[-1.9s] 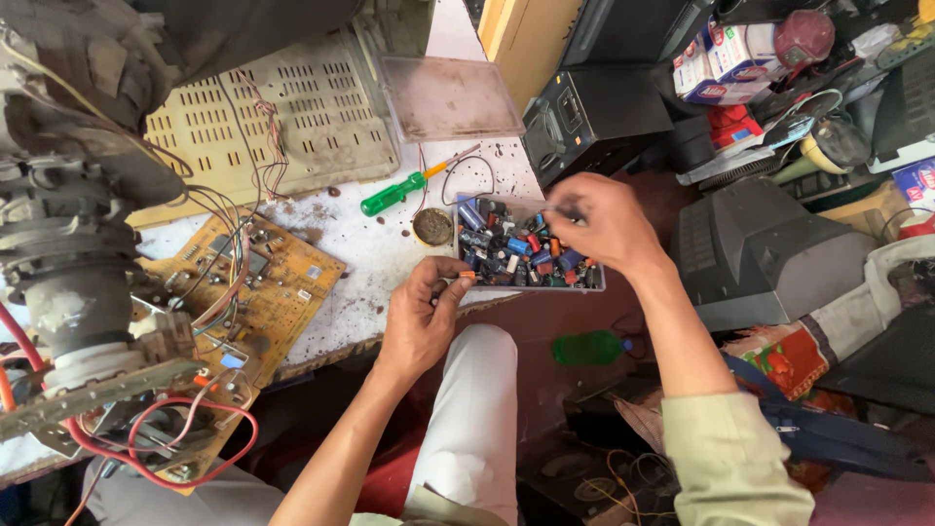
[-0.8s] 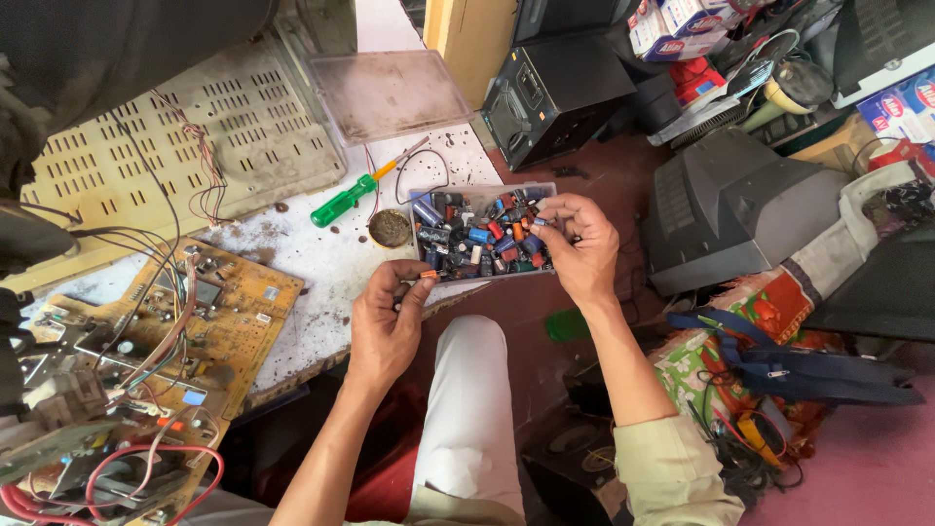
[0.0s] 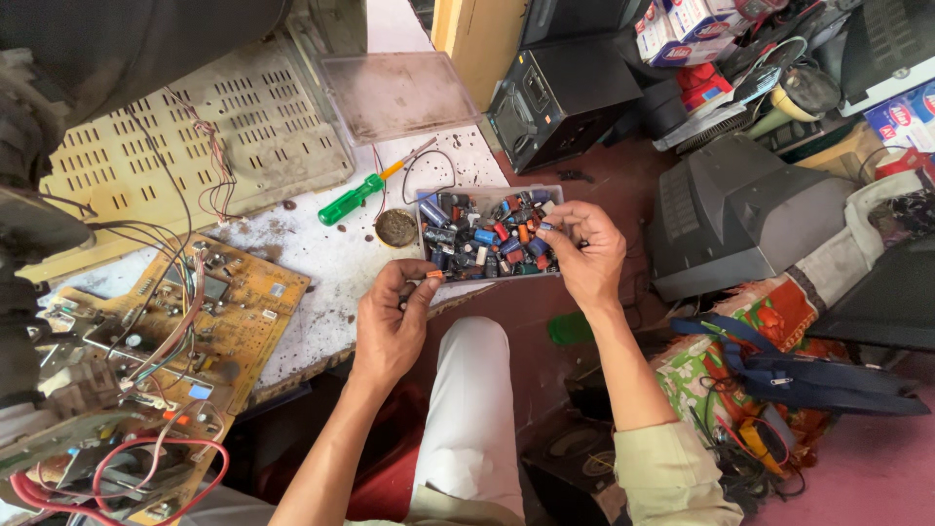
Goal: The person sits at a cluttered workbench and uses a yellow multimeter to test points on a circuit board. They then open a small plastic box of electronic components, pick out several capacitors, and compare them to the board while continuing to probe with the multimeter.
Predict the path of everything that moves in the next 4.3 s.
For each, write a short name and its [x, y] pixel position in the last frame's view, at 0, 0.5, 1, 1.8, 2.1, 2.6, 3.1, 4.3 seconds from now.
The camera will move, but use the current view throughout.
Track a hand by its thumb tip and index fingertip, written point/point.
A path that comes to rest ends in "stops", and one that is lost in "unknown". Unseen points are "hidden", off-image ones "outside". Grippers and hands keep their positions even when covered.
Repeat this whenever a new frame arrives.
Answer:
bunch of small dark capacitors: [581, 243] [587, 231] [592, 220] hidden hidden [607, 221] hidden hidden
small blue-grey capacitor: [546, 226] [565, 211] hidden hidden hidden hidden hidden hidden
small black capacitor: hidden hidden hidden hidden [526, 197] [563, 208] stops
right hand: [540, 231]/[555, 212] [565, 211]/[575, 193] [565, 214]/[562, 215] [540, 206]/[527, 195] [543, 197]/[533, 188] [571, 211]/[566, 199] [579, 209]/[570, 202] [581, 217]/[578, 203]

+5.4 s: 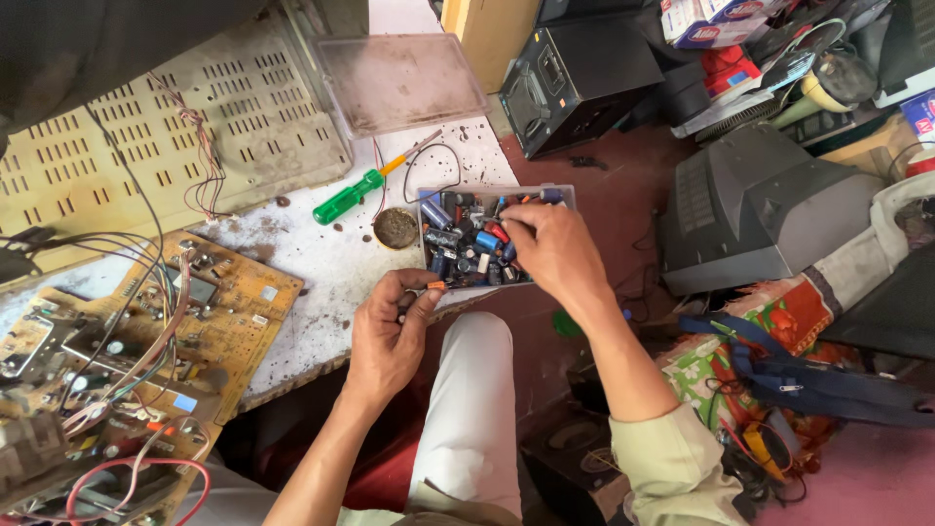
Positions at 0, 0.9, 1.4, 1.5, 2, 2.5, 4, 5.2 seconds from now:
large light blue capacitor: [486, 241] [520, 198] stops
bunch of small dark capacitors: hidden [553, 198] [574, 212] [578, 215] [598, 229] [592, 243] [605, 239] hidden
right hand: [507, 225]/[505, 218] [533, 209]/[533, 187] [531, 240]/[526, 231] [534, 242]/[534, 232] [599, 221]/[599, 209] [561, 241]/[562, 227] [575, 226]/[568, 225] [503, 242]/[505, 234]

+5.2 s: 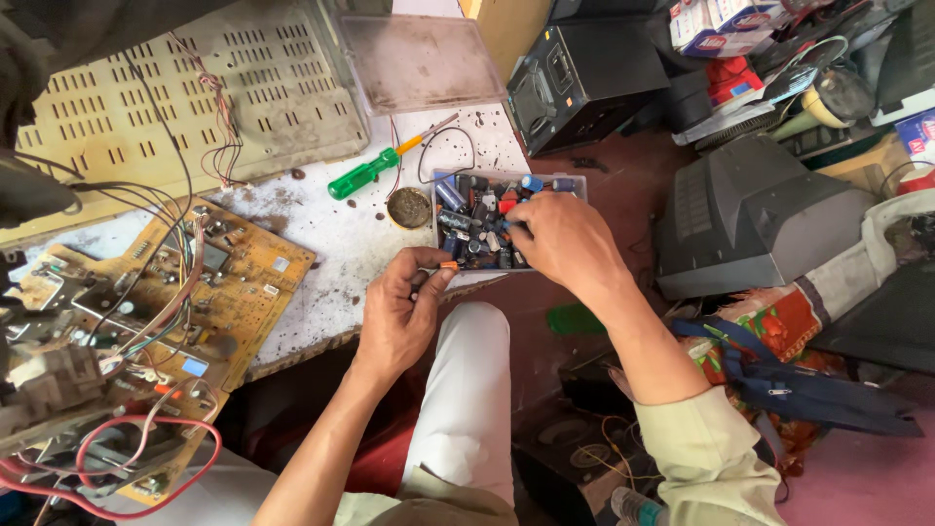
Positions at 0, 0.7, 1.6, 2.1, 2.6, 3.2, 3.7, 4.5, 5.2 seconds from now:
small light blue capacitor: [504, 224] [605, 212] [600, 213] [617, 211] [621, 216] hidden hidden hidden hidden
bunch of small dark capacitors: hidden hidden hidden [619, 230] [619, 230] [551, 248] [587, 251] [543, 251] hidden
right hand: [511, 230]/[513, 222] [612, 216]/[604, 196] [606, 220]/[605, 205] [628, 211]/[618, 198] [640, 211]/[627, 201] [520, 251]/[520, 239] [556, 260]/[553, 246] [535, 266]/[538, 249] [536, 249]/[533, 236]

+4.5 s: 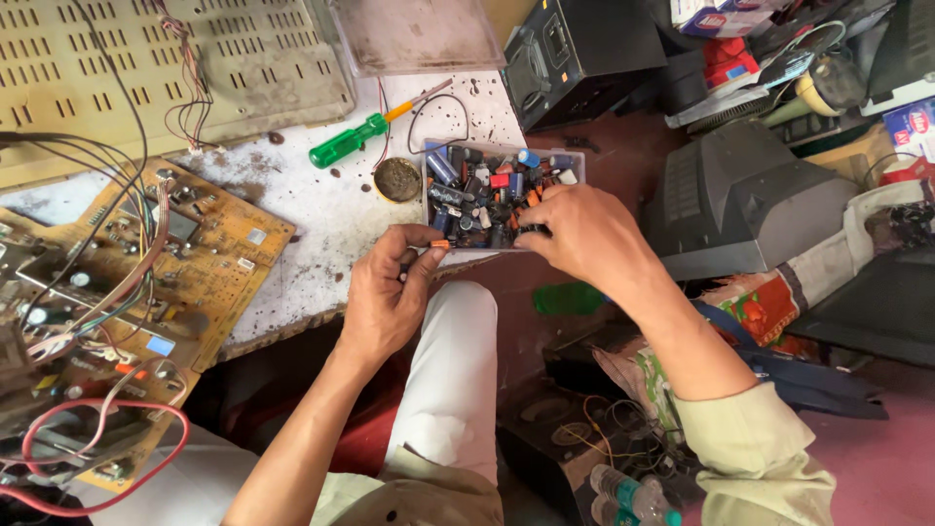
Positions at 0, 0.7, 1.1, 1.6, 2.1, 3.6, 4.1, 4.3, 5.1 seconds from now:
small light blue capacitor: hidden hidden hidden [597, 209] [598, 213] hidden hidden [603, 237] [608, 231]
bunch of small dark capacitors: [535, 229] hidden hidden hidden hidden [549, 221] [584, 225] [598, 226] [596, 223]
small grey capacitor: hidden hidden hidden hidden hidden hidden [548, 206] [582, 194] [555, 208]
right hand: [525, 244]/[529, 227] [528, 227]/[524, 213] [522, 223]/[530, 219] [583, 168]/[572, 173] [588, 164]/[584, 172] [532, 230]/[542, 203] [563, 204]/[559, 195] [594, 190]/[585, 193] [562, 213]/[561, 201]

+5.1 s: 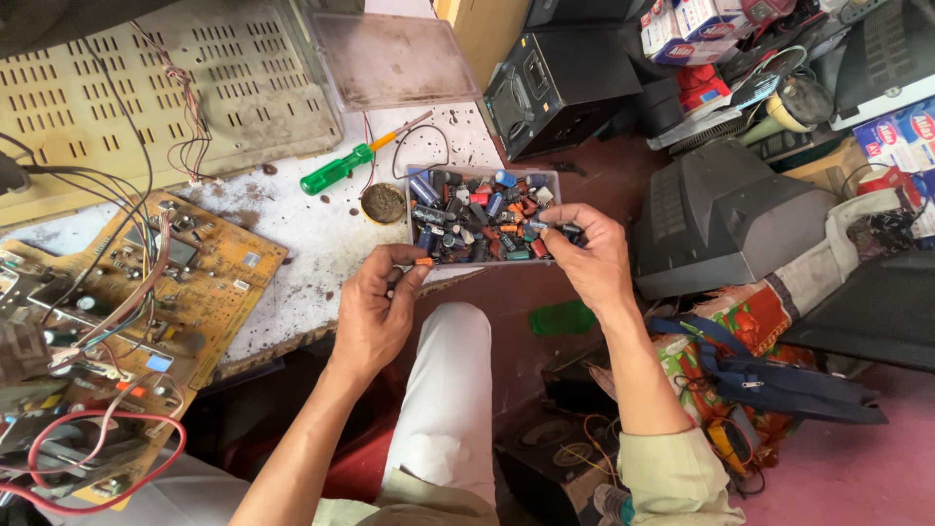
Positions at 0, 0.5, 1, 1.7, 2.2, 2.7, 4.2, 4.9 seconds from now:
bunch of small dark capacitors: [576, 237] [582, 222] [527, 245] [518, 243] [524, 241] [530, 229] hidden [584, 214]
small grey capacitor: [536, 225] [585, 204] hidden hidden hidden hidden hidden hidden
right hand: [543, 229]/[541, 218] [593, 212]/[583, 206] [504, 250]/[494, 251] [501, 251]/[498, 242] [499, 251]/[500, 241] [508, 241]/[506, 237] [589, 212]/[584, 215] [552, 205]/[555, 202]

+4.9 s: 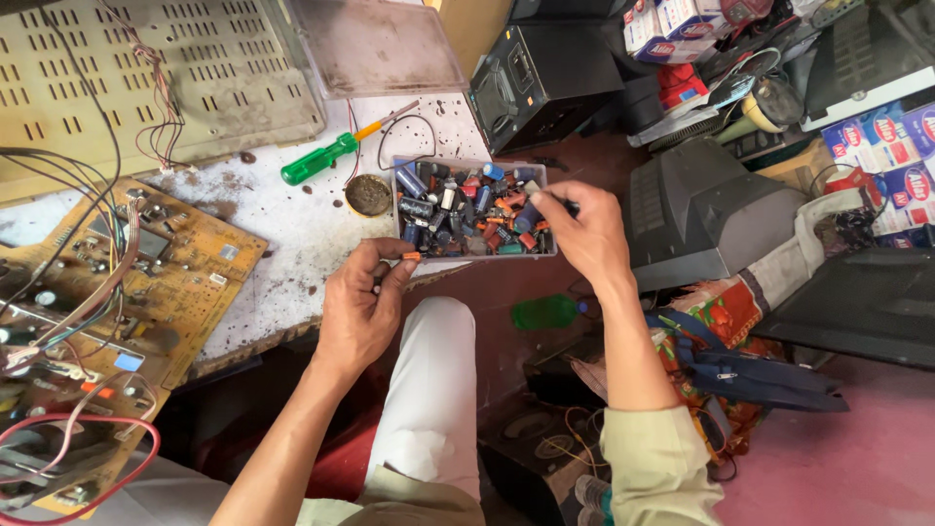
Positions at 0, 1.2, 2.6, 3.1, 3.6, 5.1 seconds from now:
bunch of small dark capacitors: [570, 207] [571, 254] hidden hidden hidden hidden
right hand: [538, 198]/[541, 196] [538, 234]/[541, 226] [551, 230]/[544, 229] [501, 251]/[499, 236] [554, 226]/[555, 220] [514, 234]/[516, 219]

